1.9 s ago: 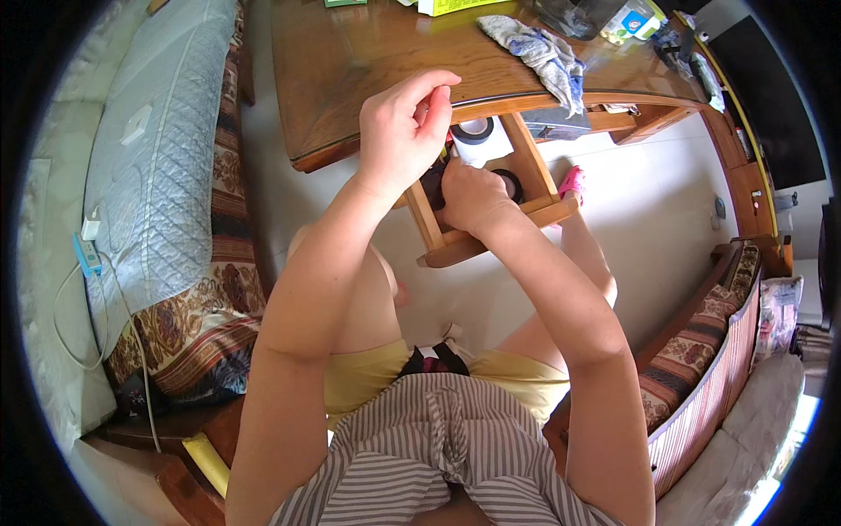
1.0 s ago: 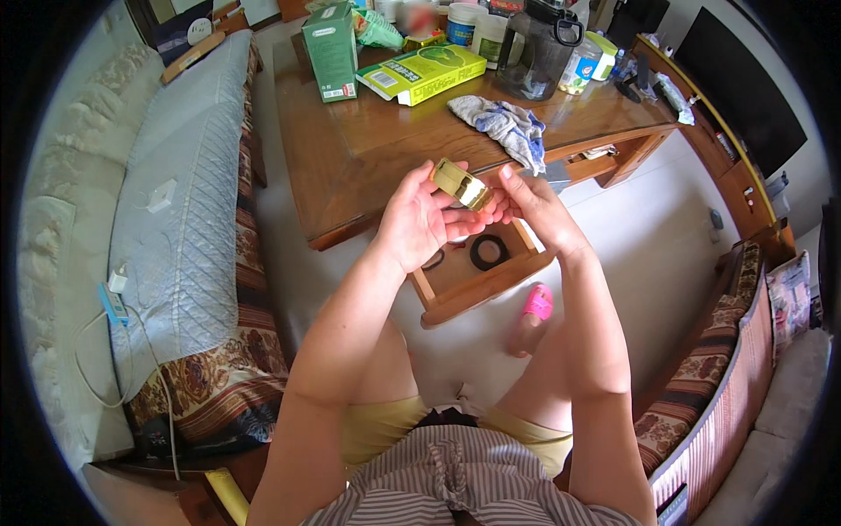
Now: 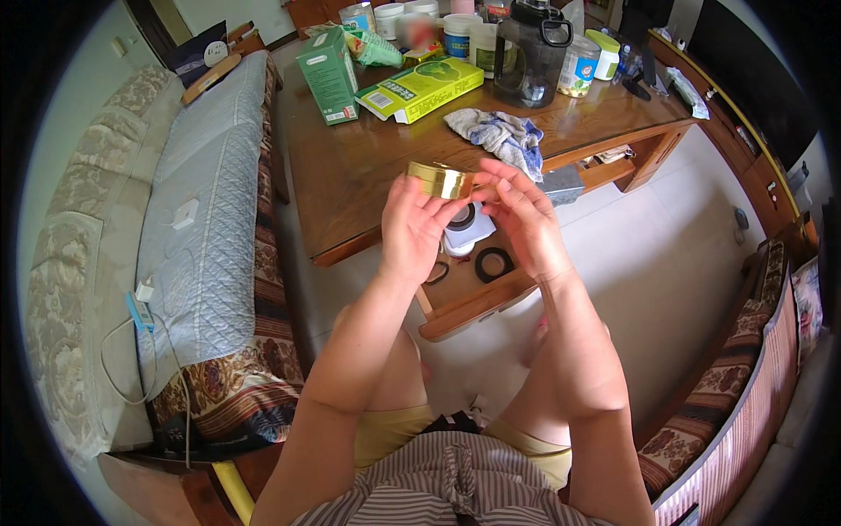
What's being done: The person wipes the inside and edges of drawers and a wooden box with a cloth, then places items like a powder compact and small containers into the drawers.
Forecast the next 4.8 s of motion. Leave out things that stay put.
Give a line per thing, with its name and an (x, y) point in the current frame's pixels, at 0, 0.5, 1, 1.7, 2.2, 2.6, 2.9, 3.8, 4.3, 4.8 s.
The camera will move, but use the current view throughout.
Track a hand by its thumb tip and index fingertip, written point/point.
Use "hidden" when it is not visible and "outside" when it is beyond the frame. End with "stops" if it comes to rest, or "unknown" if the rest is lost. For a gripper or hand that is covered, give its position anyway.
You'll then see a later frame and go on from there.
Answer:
round gold and maroon powder compact: (440, 181) (456, 187) (463, 201) (487, 212) (473, 208) (461, 196) (461, 196) (487, 213) (492, 210) (475, 199)
round beige powder puff: hidden hidden hidden (483, 197) (471, 189) (527, 197) (506, 224) (533, 233) (548, 223) (539, 226)
left hand: (422, 183)/(429, 164) (420, 182)/(456, 169) (448, 200)/(476, 179) (506, 245)/(472, 171) (500, 232)/(455, 169) (492, 226)/(438, 165) (492, 224)/(438, 165) (499, 245)/(467, 176) (452, 197)/(484, 173) (437, 201)/(462, 164)
right hand: (496, 184)/(481, 164) (479, 202)/(478, 168) (494, 189)/(481, 167) (542, 169)/(500, 158) (479, 194)/(497, 176) (540, 186)/(533, 174) (505, 198)/(497, 200) (520, 215)/(507, 163) (538, 195)/(521, 165) (529, 189)/(514, 187)

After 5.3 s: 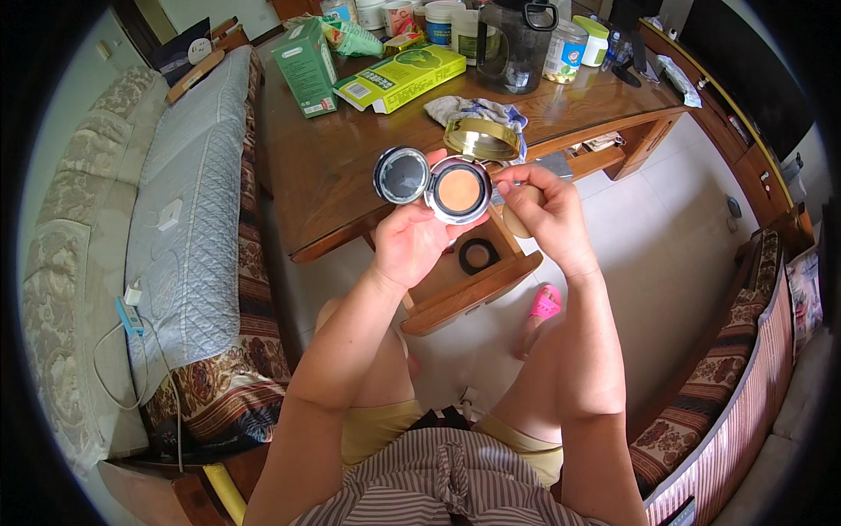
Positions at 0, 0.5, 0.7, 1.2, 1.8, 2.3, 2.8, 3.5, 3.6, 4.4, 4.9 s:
round gold and maroon powder compact: (459, 189) (457, 190) (459, 191) (450, 188) (453, 190) (466, 198) (457, 183) (468, 210) (461, 207) (449, 192) (456, 195)
round beige powder puff: (519, 214) (508, 220) (508, 221) (518, 205) (486, 186) (464, 180) (414, 188) (440, 188) (433, 188) (433, 204) (452, 190)
left hand: (428, 204)/(444, 152) (432, 209)/(442, 154) (435, 213)/(443, 155) (383, 173)/(434, 153) (362, 169)/(442, 155) (393, 172)/(454, 154) (385, 174)/(445, 159) (407, 176)/(471, 172) (402, 174)/(467, 169) (391, 170)/(449, 162) (392, 175)/(454, 165)
right hand: (501, 185)/(496, 180) (488, 196)/(483, 178) (487, 196)/(482, 175) (518, 163)/(507, 166) (494, 184)/(487, 163) (466, 193)/(471, 172) (438, 202)/(424, 179) (460, 210)/(444, 183) (453, 209)/(439, 179) (447, 212)/(439, 197) (462, 186)/(446, 186)

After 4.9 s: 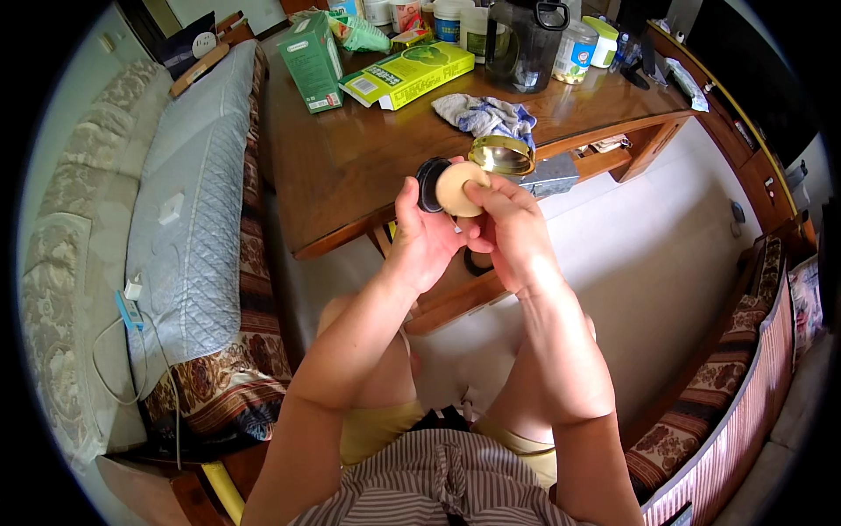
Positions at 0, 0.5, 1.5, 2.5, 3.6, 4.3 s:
round gold and maroon powder compact: (465, 195) (469, 199) (462, 189) (444, 187) (447, 186) (440, 172)
round beige powder puff: (461, 189) (485, 183) (452, 175) (471, 180) (449, 183) (441, 193)
left hand: (400, 173)/(463, 165) (399, 169)/(463, 155) (398, 169)/(460, 154) (464, 209)/(435, 148) (453, 201)/(434, 150) (410, 174)/(428, 144)
right hand: (471, 186)/(455, 186) (475, 177)/(489, 187) (465, 188)/(457, 166) (488, 197)/(476, 169) (467, 196)/(505, 123) (477, 190)/(466, 169)

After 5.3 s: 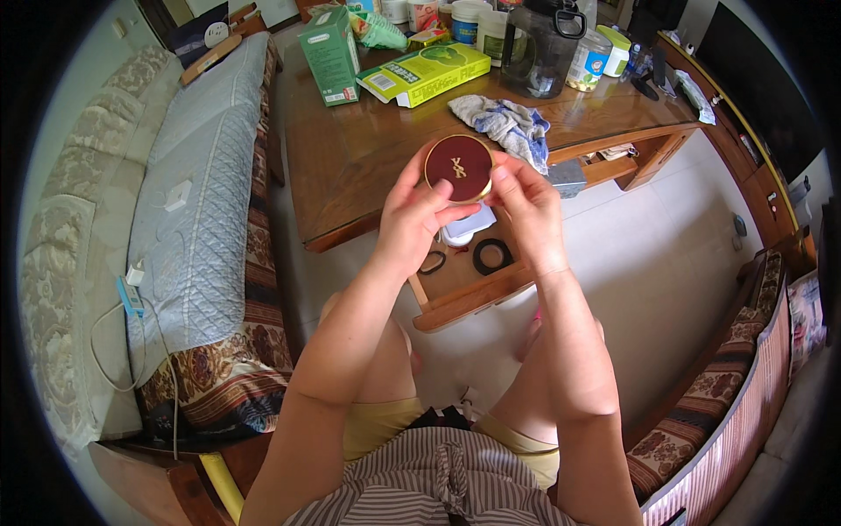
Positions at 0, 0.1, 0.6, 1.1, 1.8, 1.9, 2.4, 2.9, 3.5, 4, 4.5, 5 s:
round gold and maroon powder compact: (459, 170) (439, 161) (313, 156) (254, 181) (378, 139) (376, 138) (377, 136) (369, 139) stops
white and blue cloth: (506, 125) (506, 125) (465, 107) (329, 133) (494, 151) (524, 146) (547, 154) (494, 193) (549, 203) (560, 269) (570, 297) (575, 302)
wooden drawer: (468, 266) (468, 266) (468, 266) (468, 266) (468, 266) (468, 266) (468, 266) (468, 266) (468, 266) (466, 259) (472, 287) (474, 291)
left hand: (444, 178)/(439, 140) (408, 162)/(421, 146) (308, 170)/(297, 159) (255, 195)/(241, 188) (365, 130)/(355, 130) (365, 131)/(358, 131) (374, 146)/(366, 129) (383, 200)/(393, 186) (426, 249)/(428, 235) (455, 327)/(446, 296) (461, 366)/(459, 334) (479, 331)/(466, 312)
right hand: (490, 172)/(491, 153) (502, 164)/(498, 151) (486, 131)/(481, 110) (333, 148)/(333, 126) (511, 168)/(496, 159) (537, 158)/(523, 146) (548, 150)/(545, 137) (497, 201)/(488, 190) (549, 191)/(551, 184) (518, 248)/(529, 240) (533, 278)/(547, 273) (528, 280)/(552, 284)

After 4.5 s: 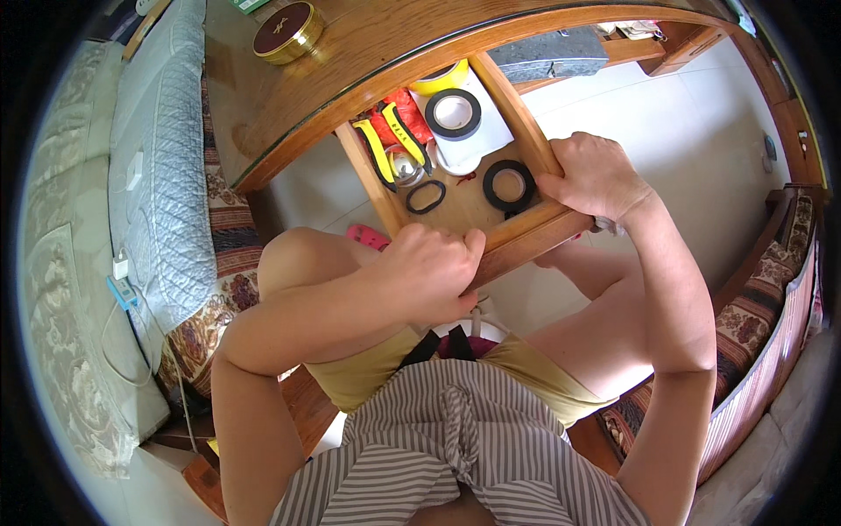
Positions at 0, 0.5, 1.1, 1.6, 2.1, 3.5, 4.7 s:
white and blue cloth: (606, 226) (609, 238) (601, 179) (545, 154) (512, 140) (592, 119) (584, 127)
black tape roll with white core: (453, 114) (453, 114) (470, 133) (470, 145) (407, 54) hidden hidden
left hand: (462, 295)/(455, 256) (481, 254)/(461, 231) (467, 151)/(472, 89) (454, 167)/(459, 56) (403, 68)/(391, 13) (475, 133)/(476, 88) (437, 167)/(477, 153)
right hand: (551, 179)/(568, 171) (544, 183)/(575, 186) (568, 127)/(578, 126) (488, 120)/(486, 104) (469, 59)/(462, 62) (558, 49)/(543, 51) (546, 77)/(542, 77)

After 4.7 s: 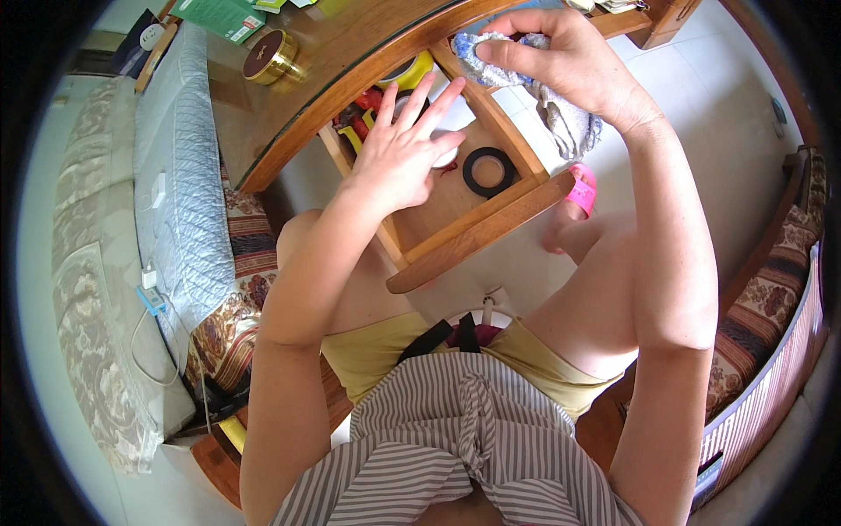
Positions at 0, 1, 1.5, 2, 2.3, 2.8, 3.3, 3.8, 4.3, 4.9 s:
white and blue cloth: (536, 89) (438, 101) (408, 93) (447, 72) (472, 57) (462, 85) (498, 61) (494, 73) (480, 84) (477, 90)
small white jar with red label: (444, 154) (404, 120) (361, 95) (368, 93) (383, 89) (376, 88) (407, 103) (495, 171) (488, 172) (488, 172)
left hand: (423, 158)/(459, 140) (422, 156)/(417, 87) (372, 112)/(393, 69) (385, 120)/(388, 54) (412, 122)/(387, 60) (403, 132)/(380, 61) (430, 140)/(419, 69) (476, 180)/(505, 138) (356, 127)/(363, 118) (357, 142)/(362, 136)
right hand: (484, 50)/(487, 53) (429, 100)/(429, 82) (409, 101)/(396, 73) (436, 80)/(429, 54) (450, 53)/(446, 34) (437, 79)/(433, 61) (478, 45)/(471, 25) (475, 60)/(471, 39) (459, 70)/(457, 52) (456, 79)/(454, 59)

